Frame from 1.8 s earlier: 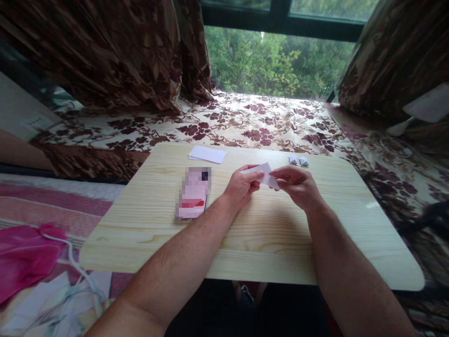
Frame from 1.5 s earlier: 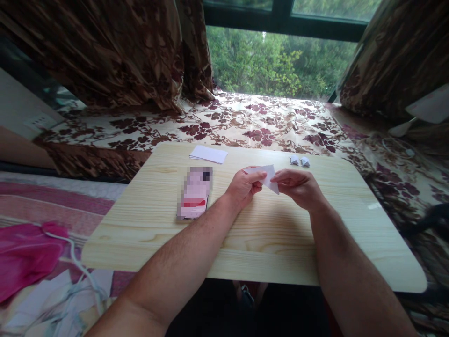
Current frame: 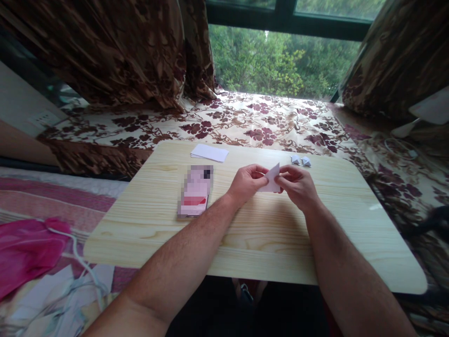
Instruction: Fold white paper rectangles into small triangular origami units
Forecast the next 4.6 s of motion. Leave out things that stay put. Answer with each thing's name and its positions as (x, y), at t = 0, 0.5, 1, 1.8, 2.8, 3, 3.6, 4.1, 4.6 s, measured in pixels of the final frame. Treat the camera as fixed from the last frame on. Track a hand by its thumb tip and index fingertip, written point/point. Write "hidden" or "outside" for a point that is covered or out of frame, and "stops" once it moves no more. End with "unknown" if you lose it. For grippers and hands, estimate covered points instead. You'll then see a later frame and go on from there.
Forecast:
left hand: (272, 180)/(271, 174) (267, 180)/(269, 175) (266, 179)/(268, 175) (269, 171)/(263, 169) (272, 172)/(267, 174) stops

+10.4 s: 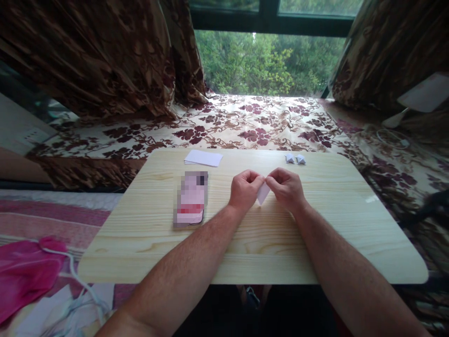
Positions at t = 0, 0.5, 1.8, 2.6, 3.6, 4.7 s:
white paper being folded: (263, 191) (261, 192) (265, 191) (270, 189) (267, 186) (261, 179)
right hand: (267, 179)/(269, 184) (266, 181)/(268, 185) (270, 177)/(272, 182) (275, 177)/(278, 180) (270, 179)/(272, 181) (270, 177)/(272, 181)

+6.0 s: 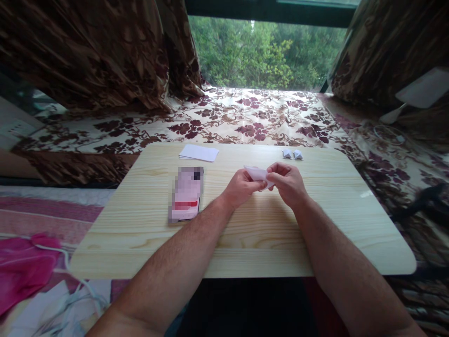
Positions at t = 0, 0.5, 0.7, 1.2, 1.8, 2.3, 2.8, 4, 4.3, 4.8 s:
white paper being folded: (258, 175) (258, 174) (256, 173) (260, 176) (255, 170) (251, 165) (254, 166) (259, 180) (258, 180) (262, 176)
left hand: (269, 184)/(267, 186) (268, 185)/(270, 186) (267, 181)/(268, 183) (269, 184)/(268, 187) (267, 178)/(266, 181) (258, 173)/(256, 175) (261, 171)/(259, 172) (257, 174)/(255, 170) (256, 171)/(251, 168) (261, 169)/(258, 175)
right hand: (266, 177)/(268, 177) (266, 170)/(266, 175) (264, 171)/(266, 175) (267, 173)/(268, 175) (263, 168)/(267, 180) (261, 171)/(267, 183) (264, 170)/(267, 177) (263, 174)/(261, 171) (264, 174)/(261, 170) (266, 172)/(262, 169)

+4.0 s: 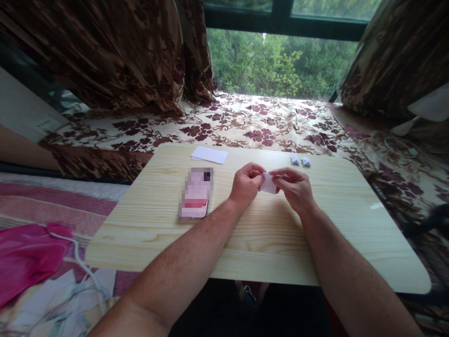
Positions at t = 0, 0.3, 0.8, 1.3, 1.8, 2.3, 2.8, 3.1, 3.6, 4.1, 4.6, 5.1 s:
left hand: (267, 178)/(265, 174) (266, 175)/(261, 172) (272, 173)/(267, 179) (267, 180)/(266, 185) (272, 180)/(270, 174) (272, 177)/(268, 176) (274, 178)/(268, 180) (275, 179)/(268, 180) (276, 179)/(269, 181) (276, 180)/(269, 181) (276, 178)/(269, 182) (267, 172)/(263, 178)

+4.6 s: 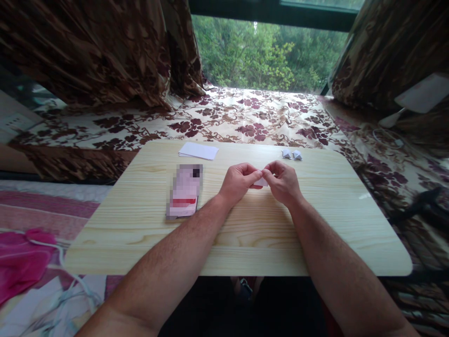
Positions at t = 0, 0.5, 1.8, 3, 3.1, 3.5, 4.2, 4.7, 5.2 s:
white paper being folded: (262, 180) (256, 175) (256, 172) (260, 176) stops
left hand: (266, 172)/(259, 176) (256, 167)/(253, 173) (255, 164)/(253, 170) (262, 168)/(259, 173) (262, 168)/(259, 173) (262, 168)/(260, 172) (264, 171)/(263, 171) (263, 173)/(262, 170) (264, 174)/(263, 171)

